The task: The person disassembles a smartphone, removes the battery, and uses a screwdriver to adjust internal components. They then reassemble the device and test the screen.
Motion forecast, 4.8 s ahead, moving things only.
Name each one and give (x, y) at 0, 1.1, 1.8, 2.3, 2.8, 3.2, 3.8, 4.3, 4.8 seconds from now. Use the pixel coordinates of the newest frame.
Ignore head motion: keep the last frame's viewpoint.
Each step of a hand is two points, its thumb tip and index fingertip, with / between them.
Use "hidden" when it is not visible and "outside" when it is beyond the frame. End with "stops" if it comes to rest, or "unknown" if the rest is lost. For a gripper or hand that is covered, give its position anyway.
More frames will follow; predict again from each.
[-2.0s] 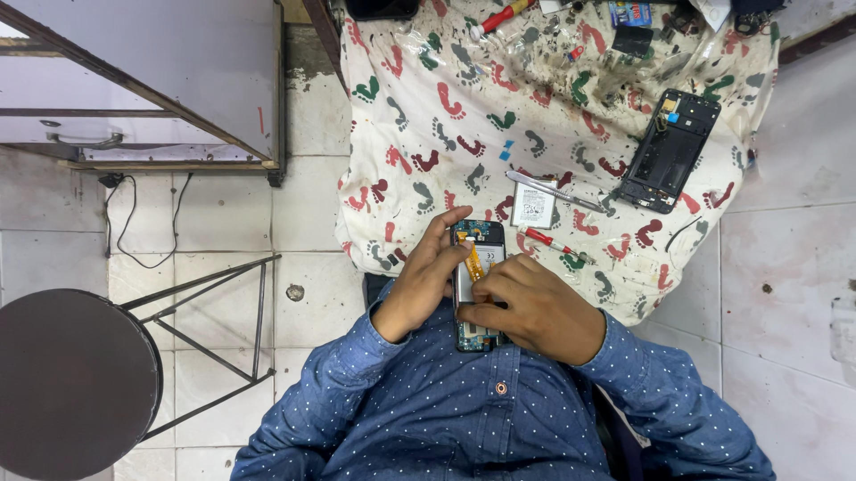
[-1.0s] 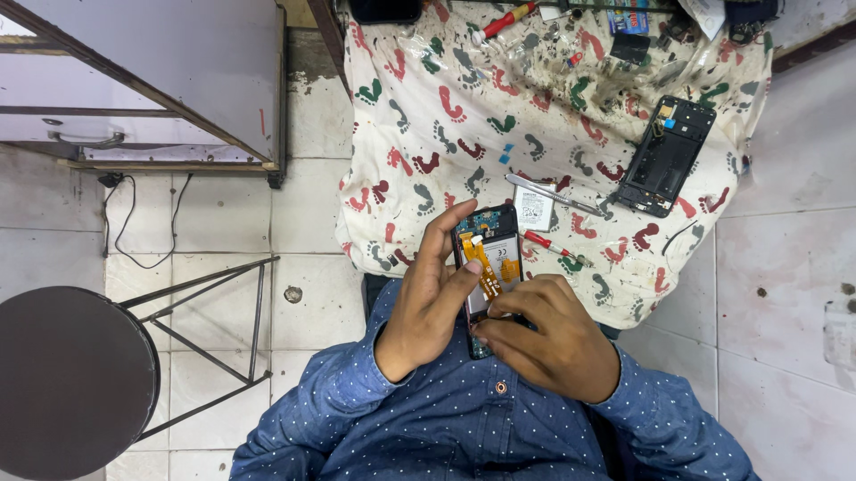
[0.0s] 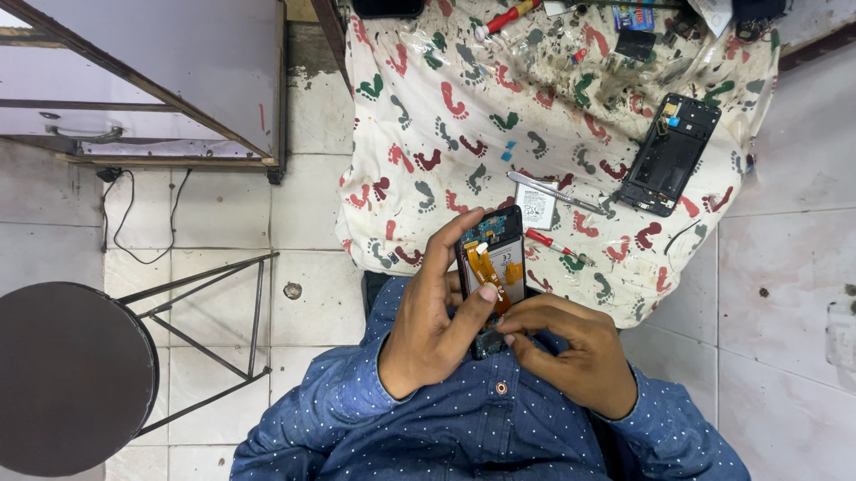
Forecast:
opened smartphone with orange flex cable: (492, 277) (490, 269) (490, 269) (490, 266) (489, 267) (487, 267) (491, 259) (474, 235) (520, 298)
left hand: (488, 285)/(472, 211) (473, 257)/(462, 196) (476, 257)/(464, 196) (477, 261)/(462, 193) (478, 261)/(463, 194) (476, 257)/(462, 193) (467, 247)/(464, 197) (441, 246)/(400, 191) (480, 286)/(490, 246)
right hand: (521, 342)/(509, 329) (497, 333)/(487, 316) (494, 336)/(490, 313) (496, 323)/(493, 307) (496, 323)/(488, 307) (497, 324)/(488, 305) (498, 334)/(480, 307) (502, 307)/(540, 234) (588, 279)/(561, 222)

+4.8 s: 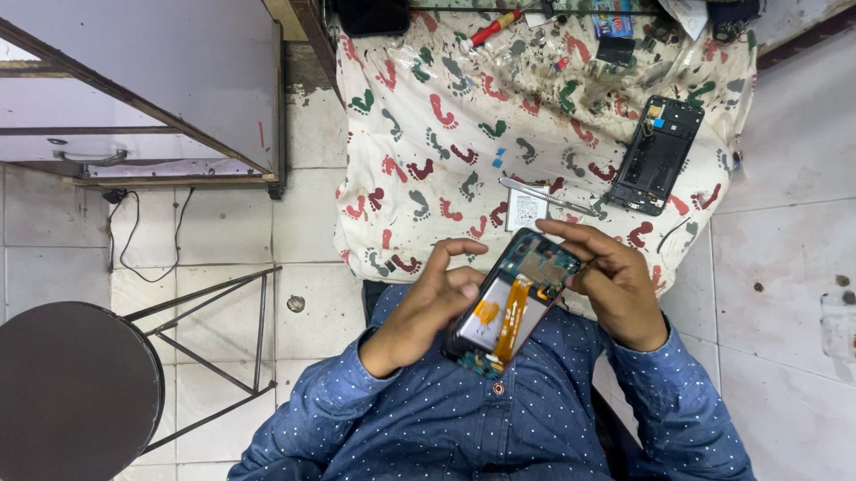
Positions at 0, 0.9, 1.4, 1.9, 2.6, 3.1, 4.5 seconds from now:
opened smartphone with orange flex cable: (511, 302) (491, 326) (489, 328) (489, 331) stops
left hand: (470, 291)/(480, 252) (492, 312)/(477, 256) (494, 320)/(476, 265) (501, 323)/(468, 276) (502, 324)/(468, 277) (499, 325)/(483, 282) (503, 340)/(483, 303)
right hand: (578, 281)/(549, 225) (527, 314)/(531, 293) (525, 316)/(535, 291) (520, 324)/(532, 301) (522, 320)/(534, 297) (524, 319)/(528, 274) (525, 336)/(541, 310)

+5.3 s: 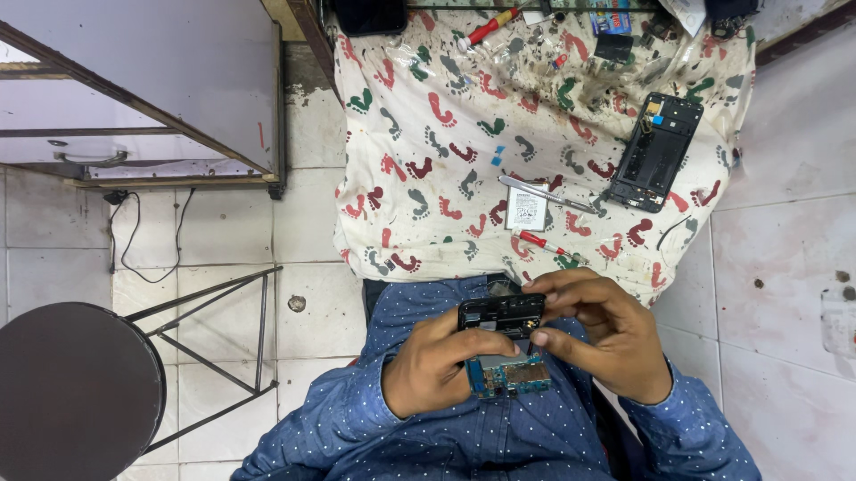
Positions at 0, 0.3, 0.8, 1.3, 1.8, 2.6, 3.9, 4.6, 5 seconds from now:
opened smartphone with orange flex cable: (498, 337) (496, 332) (499, 334) (498, 337) (487, 329) (492, 332) (448, 302) stops
flat silver phone battery: (527, 207) (527, 207) (527, 207) (527, 207) (527, 207) (527, 207) (529, 202) (518, 206) (550, 170)
left hand: (500, 363)/(510, 347) (505, 361)/(510, 338) (494, 353)/(514, 338) (490, 356)/(509, 333) (496, 328)/(477, 266) (490, 314)/(492, 269) (438, 267)/(437, 233) stops
right hand: (543, 337)/(553, 300) (535, 330)/(546, 306) (539, 325)/(558, 288) (533, 324)/(533, 283) (534, 318)/(529, 260) (526, 306)/(525, 263) (531, 229)/(539, 207) (528, 217)/(541, 206) (570, 194)/(591, 145)

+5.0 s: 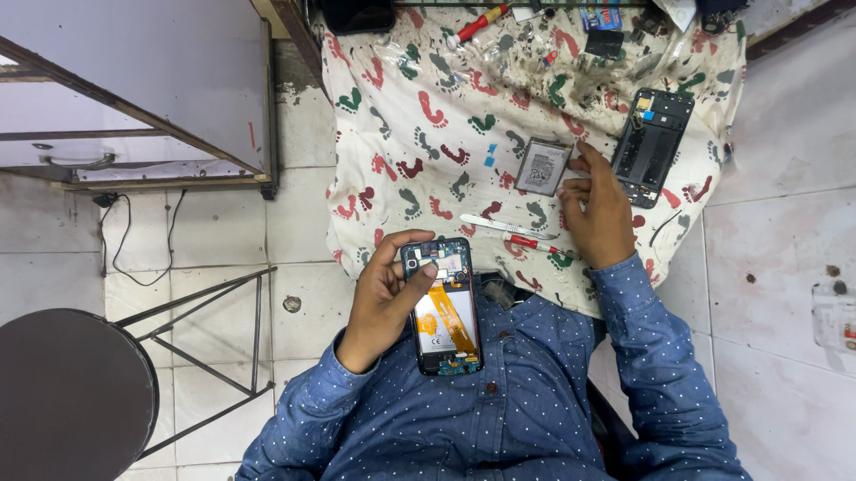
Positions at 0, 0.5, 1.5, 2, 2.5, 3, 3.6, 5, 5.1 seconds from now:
opened smartphone with orange flex cable: (443, 306) (449, 306) (433, 292) (394, 265) (402, 268) (407, 269) stops
flat silver phone battery: (543, 167) (546, 166) (546, 166) (546, 166) (546, 166) (546, 166) (546, 166) (504, 169) (495, 173)
small red and white screwdriver: (536, 244) (536, 244) (536, 244) (536, 244) (536, 244) (540, 247) (575, 237) (494, 204) (494, 204)
left hand: (433, 271)/(432, 237) (443, 278)/(441, 235) (417, 262)/(413, 218) (372, 239)/(360, 196) (384, 242)/(372, 198) (389, 245)/(377, 202) (389, 247)/(379, 202) (395, 248)/(385, 208) (397, 249)/(388, 208)
right hand: (564, 191)/(584, 142) (552, 215)/(565, 169) (553, 232)/(553, 200) (506, 298)/(490, 275) (529, 217)/(522, 187) (544, 260)/(546, 242) (555, 246)/(552, 233) (515, 198)/(540, 152) (507, 190)/(530, 144)

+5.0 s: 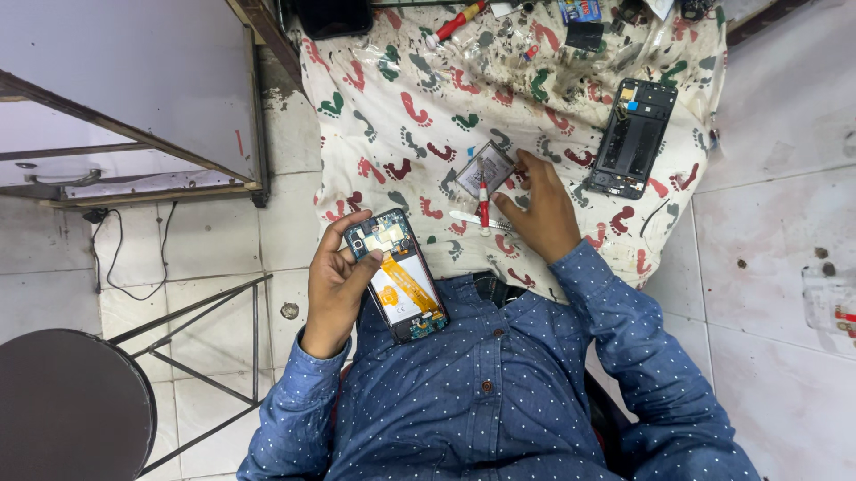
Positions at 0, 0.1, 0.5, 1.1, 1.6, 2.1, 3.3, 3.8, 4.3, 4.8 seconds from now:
flat silver phone battery: (486, 171) (476, 176) (467, 196) (526, 159) (537, 157) (569, 111) (553, 122) stops
small red and white screwdriver: (483, 203) (483, 203) (483, 203) (483, 203) (483, 203) (483, 203) (470, 220) (515, 169) (501, 206) (501, 206)
right hand: (500, 199)/(522, 153) (491, 192)/(512, 145) (485, 195)/(492, 180) (550, 152)/(559, 133) (560, 151)/(565, 131) (568, 133)/(573, 125) (494, 228)/(491, 213) (538, 185)/(539, 170) (501, 272)/(495, 250) (504, 215)/(508, 207)

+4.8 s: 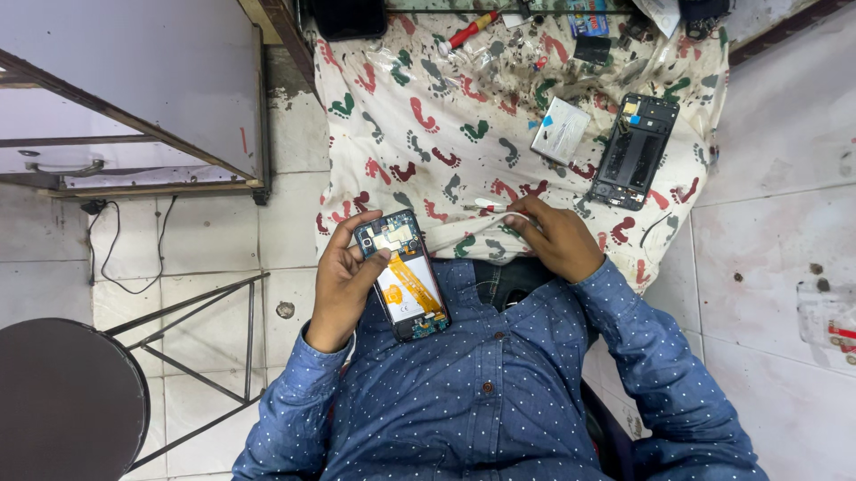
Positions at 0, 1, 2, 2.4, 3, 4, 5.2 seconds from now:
opened smartphone with orange flex cable: (403, 275) (402, 277) (399, 276) (405, 280) (471, 308) (485, 327) (461, 279)
left hand: (386, 254)/(378, 215) (386, 258)/(379, 216) (382, 256)/(373, 216) (389, 260)/(381, 216) (460, 288)/(461, 231) (465, 345)/(486, 277) (450, 267)/(445, 234)
right hand: (509, 222)/(513, 214) (522, 330)/(512, 315) (551, 363)/(522, 314) (546, 345)/(525, 302) (511, 309)/(513, 254) (527, 349)/(536, 335) (484, 344)/(498, 274)

